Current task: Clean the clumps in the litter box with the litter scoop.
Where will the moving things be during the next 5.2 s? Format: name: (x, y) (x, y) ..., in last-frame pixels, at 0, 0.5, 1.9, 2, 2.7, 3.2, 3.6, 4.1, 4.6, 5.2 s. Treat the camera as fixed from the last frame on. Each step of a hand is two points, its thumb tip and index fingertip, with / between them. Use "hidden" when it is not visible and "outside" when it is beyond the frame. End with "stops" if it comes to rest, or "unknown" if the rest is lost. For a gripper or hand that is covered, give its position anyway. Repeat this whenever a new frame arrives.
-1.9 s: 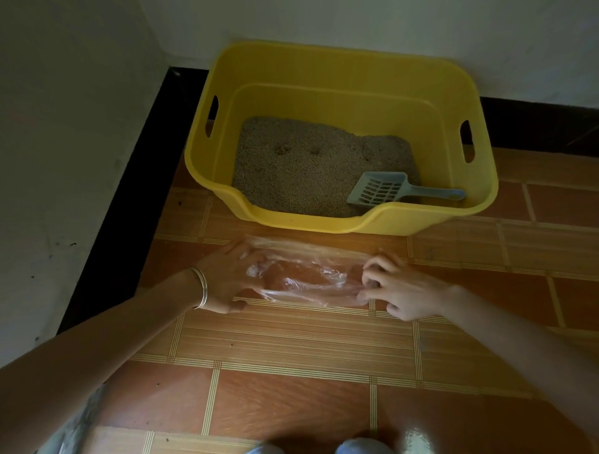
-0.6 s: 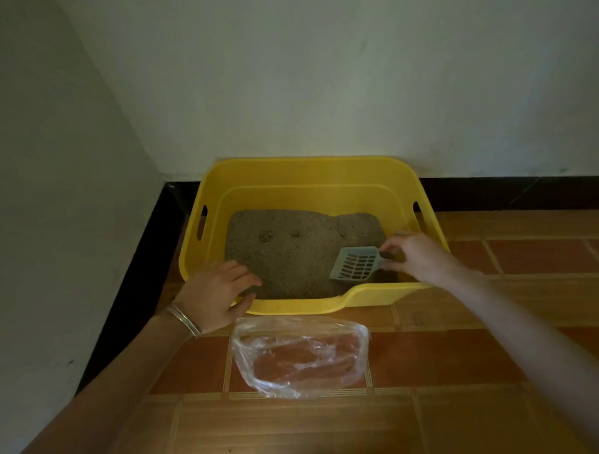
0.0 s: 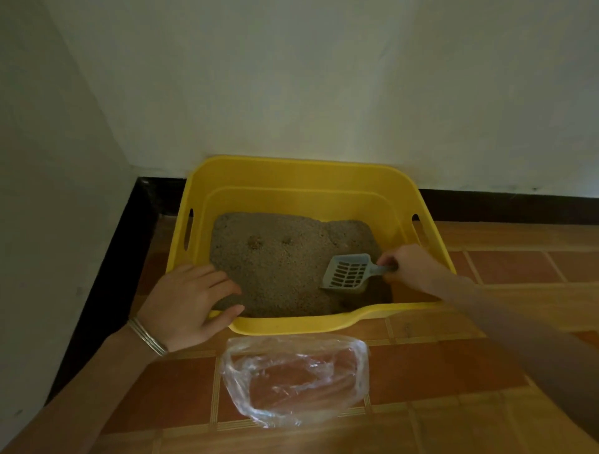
light blue litter scoop: (357, 271) (316, 256) (289, 243) (284, 244) (267, 242) (259, 240) (268, 238) (284, 241) (315, 276) (320, 366)
left hand: (245, 300)/(237, 296) (242, 306)/(235, 300) (244, 313)/(234, 311) (243, 314)/(234, 311) (241, 312)/(230, 313) (239, 310)/(228, 311) (239, 309)/(229, 311) (239, 306)/(229, 311) (234, 298)/(234, 301) (231, 426)/(253, 384)
right hand: (383, 275)/(375, 264) (339, 256)/(334, 244) (301, 245)/(299, 237) (294, 250)/(294, 240) (273, 246)/(276, 237) (280, 245)/(280, 235) (290, 246)/(291, 236) (305, 252)/(309, 241) (347, 297)/(347, 279) (349, 390)/(349, 371)

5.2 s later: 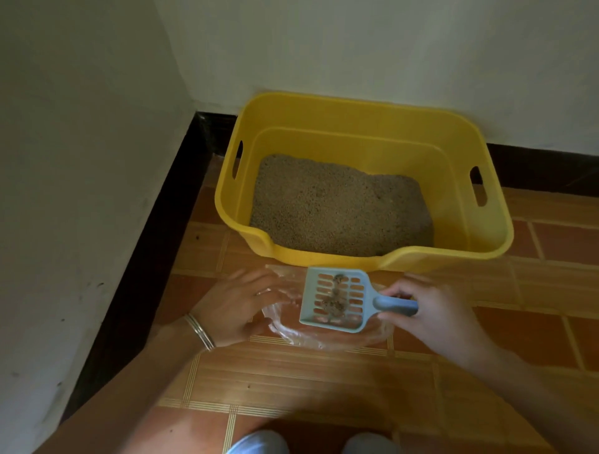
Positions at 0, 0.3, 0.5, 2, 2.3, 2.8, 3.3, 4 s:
light blue litter scoop: (349, 301) (340, 300) (339, 300) (410, 174) (402, 173) (399, 187) (401, 221) (407, 225)
clear plastic bag: (318, 316) (314, 312) (312, 309) (329, 299) stops
left hand: (264, 334)/(286, 303) (258, 339)/(280, 316) (260, 331)/(278, 312) (305, 242)/(313, 231) (302, 245)/(311, 234) (301, 245)/(309, 235) (303, 245)/(310, 237) (301, 249)/(308, 241)
right hand: (376, 320)/(378, 304) (372, 322)/(370, 305) (377, 314)/(370, 301) (434, 163)/(425, 156) (439, 162)/(424, 160) (413, 172)/(399, 167) (418, 212)/(405, 205) (426, 221)/(418, 212)

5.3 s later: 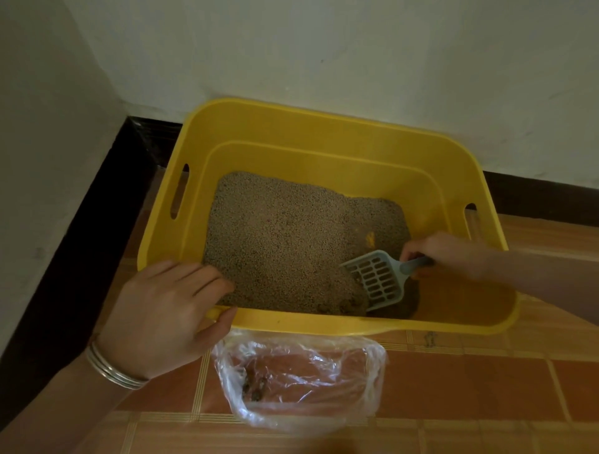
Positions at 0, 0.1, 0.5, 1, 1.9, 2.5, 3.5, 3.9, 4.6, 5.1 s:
light blue litter scoop: (383, 277) (379, 279) (356, 286) (319, 278) (252, 270) (282, 256) (252, 270) (288, 256) (334, 262) (364, 339)
left hand: (234, 307)/(226, 294) (234, 308)/(221, 295) (234, 302)/(219, 301) (234, 302)/(224, 295) (226, 310)/(205, 293) (226, 309)/(203, 293) (227, 308)/(204, 296) (227, 309)/(206, 295) (225, 314)/(207, 301) (199, 366)/(213, 318)
right hand: (413, 273)/(399, 267) (409, 278)/(396, 272) (380, 293)/(375, 282) (344, 282)/(343, 272) (281, 280)/(278, 267) (315, 266)/(311, 252) (282, 276)/(281, 265) (320, 266)/(317, 254) (370, 282)/(363, 268) (431, 385)/(405, 344)

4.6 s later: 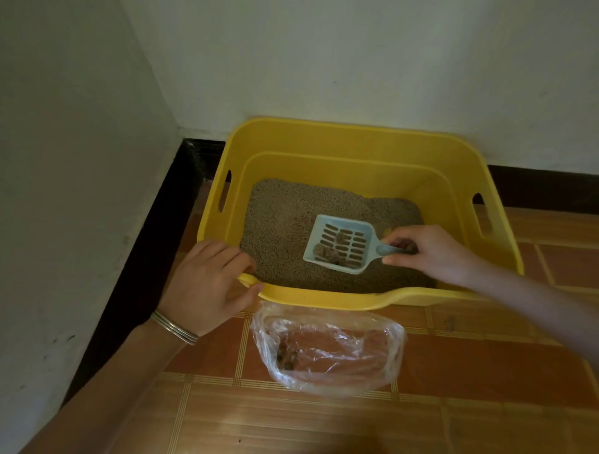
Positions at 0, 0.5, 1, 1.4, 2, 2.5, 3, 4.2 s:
light blue litter scoop: (351, 245) (371, 287) (350, 348) (340, 336) (340, 332) (365, 250) (356, 253) (313, 190)
left hand: (262, 281)/(248, 273) (244, 317)/(254, 284) (245, 387)/(273, 355) (246, 402)/(272, 362) (247, 400)/(270, 361) (250, 300)/(257, 263) (257, 275)/(255, 263) (257, 277)/(253, 275)
right hand: (383, 261)/(377, 249) (423, 317)/(405, 291) (389, 365)/(382, 345) (391, 341)/(373, 330) (392, 335)/(373, 325) (400, 268)/(394, 243) (371, 255)/(366, 246) (340, 206)/(336, 189)

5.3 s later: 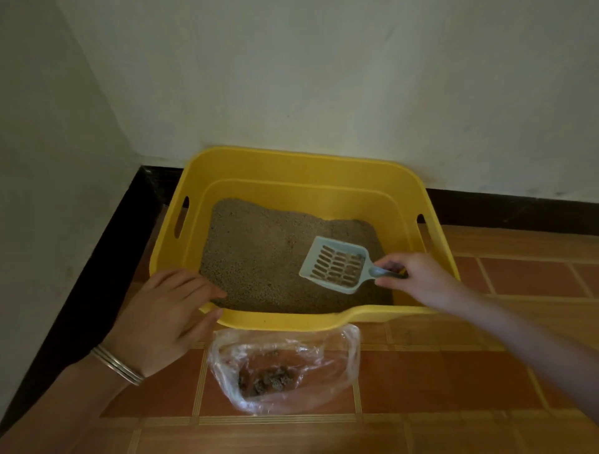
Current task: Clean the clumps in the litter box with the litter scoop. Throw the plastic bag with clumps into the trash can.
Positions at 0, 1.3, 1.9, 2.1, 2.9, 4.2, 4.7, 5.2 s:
light blue litter scoop: (345, 266) (285, 372) (282, 364) (289, 363) (306, 355) (360, 291) (360, 307) (360, 307)
clear plastic bag: (285, 370) (281, 381) (281, 376) (283, 374) (289, 375) (291, 371) stops
left hand: (223, 305)/(224, 299) (208, 412)/(231, 391) (207, 420)/(231, 395) (205, 420)/(230, 394) (215, 405)/(242, 382) (235, 316)/(251, 303) (229, 366)/(248, 351) (226, 367)/(233, 356)
right hand: (375, 281)/(367, 271) (332, 377)/(323, 354) (336, 352)/(318, 343) (339, 354)/(323, 343) (358, 366)/(343, 349) (396, 283)/(381, 278) (377, 325)/(365, 308) (343, 352)/(340, 332)

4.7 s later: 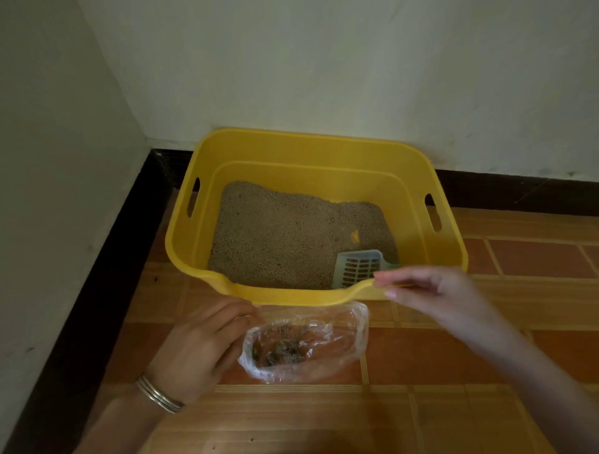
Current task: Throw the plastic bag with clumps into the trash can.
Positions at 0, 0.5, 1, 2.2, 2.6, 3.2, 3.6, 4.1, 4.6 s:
clear plastic bag: (303, 343) (297, 342) (298, 351) (291, 339) (299, 332) (306, 340) (298, 339) (292, 345) (290, 348)
left hand: (243, 336)/(260, 323) (239, 337)/(245, 329) (222, 351)/(240, 328) (227, 307)/(221, 306) (224, 293)/(222, 291) (273, 290)/(276, 297) (260, 294)/(277, 278) (292, 331)/(291, 311) (292, 325)/(290, 321)
right hand: (385, 296)/(373, 280) (351, 327)/(348, 309) (359, 338)/(341, 321) (357, 313)/(354, 306) (372, 294)/(374, 290) (321, 297)/(305, 281) (315, 303)/(323, 289) (297, 327)/(297, 312) (291, 328)/(286, 325)

